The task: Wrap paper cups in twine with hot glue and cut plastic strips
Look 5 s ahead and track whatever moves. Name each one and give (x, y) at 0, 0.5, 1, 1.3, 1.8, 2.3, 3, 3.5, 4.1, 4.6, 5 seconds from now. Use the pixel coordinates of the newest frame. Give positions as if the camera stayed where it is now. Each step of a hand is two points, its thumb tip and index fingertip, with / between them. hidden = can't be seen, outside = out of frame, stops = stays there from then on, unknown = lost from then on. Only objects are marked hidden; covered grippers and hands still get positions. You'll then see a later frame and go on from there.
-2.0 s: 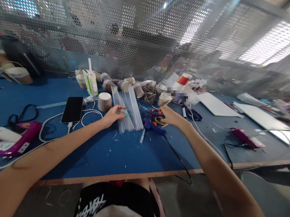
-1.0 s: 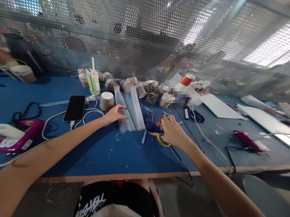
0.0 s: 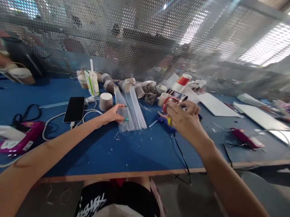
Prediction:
red and yellow scissors: (169, 110) (142, 120) (149, 118) (141, 120) (140, 118) (146, 124) (163, 116) (161, 135) (157, 133) (154, 132) (152, 131)
bundle of translucent plastic strips: (130, 112) (130, 112) (130, 112) (128, 114) (128, 113) (129, 113) (130, 110) (137, 109) (136, 104) stops
left hand: (160, 119)/(159, 107) (159, 118)/(162, 107) (161, 120)/(162, 110) (161, 119)/(162, 116) (162, 123)/(161, 114) (162, 124)/(161, 118) (164, 117)/(164, 114) (167, 114)/(167, 106) (167, 114)/(169, 103) (169, 113)/(172, 100) (169, 114)/(174, 100)
right hand: (199, 114)/(196, 109) (179, 116)/(173, 119) (179, 118)/(176, 114) (180, 117)/(175, 112) (169, 118)/(175, 116) (177, 121)/(182, 123) (189, 107)/(184, 113) (181, 119)/(181, 131) (178, 123)/(180, 131) (174, 122)/(178, 126) (171, 124)/(178, 126)

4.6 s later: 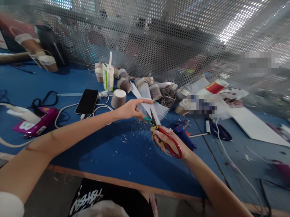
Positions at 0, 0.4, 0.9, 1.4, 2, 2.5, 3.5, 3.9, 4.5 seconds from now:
bundle of translucent plastic strips: (148, 104) (149, 104) (149, 104) (150, 104) (150, 104) (147, 103) (151, 103) (150, 102) (149, 98)
left hand: (182, 117)/(188, 104) (182, 119)/(190, 104) (182, 120)/(190, 105) (182, 120)/(190, 104) (182, 121)/(193, 103) (183, 111)/(188, 107) (183, 121)/(193, 106) (182, 123)/(194, 108) (183, 122)/(195, 102)

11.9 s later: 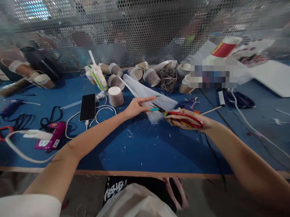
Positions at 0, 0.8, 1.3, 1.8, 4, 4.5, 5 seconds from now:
red and yellow scissors: (178, 118) (178, 120) (179, 123) (176, 123) hidden (175, 124) (175, 124)
bundle of translucent plastic strips: (145, 95) (149, 96) (151, 99) (150, 97) stops
left hand: (188, 109)/(190, 98) (189, 113)/(192, 94) (189, 115)/(196, 96) (188, 115)/(195, 95) stops

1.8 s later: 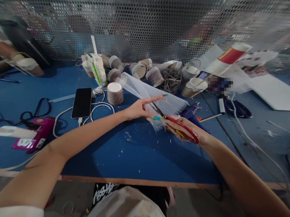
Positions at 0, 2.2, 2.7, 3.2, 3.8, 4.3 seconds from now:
red and yellow scissors: (176, 125) hidden (175, 126) (174, 126) (171, 126) (168, 125)

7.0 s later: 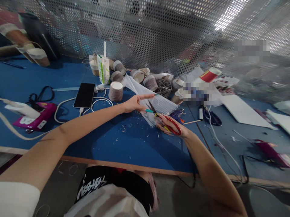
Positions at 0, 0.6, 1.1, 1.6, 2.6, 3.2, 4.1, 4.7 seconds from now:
left hand: (182, 112)/(189, 96) (182, 113)/(190, 97) (184, 115)/(191, 100) (185, 107)/(189, 100) (183, 112)/(191, 99) (184, 114)/(193, 101) (184, 105)/(190, 100) (182, 111)/(193, 97)
right hand: (190, 116)/(188, 116) (187, 118)/(192, 122) stops

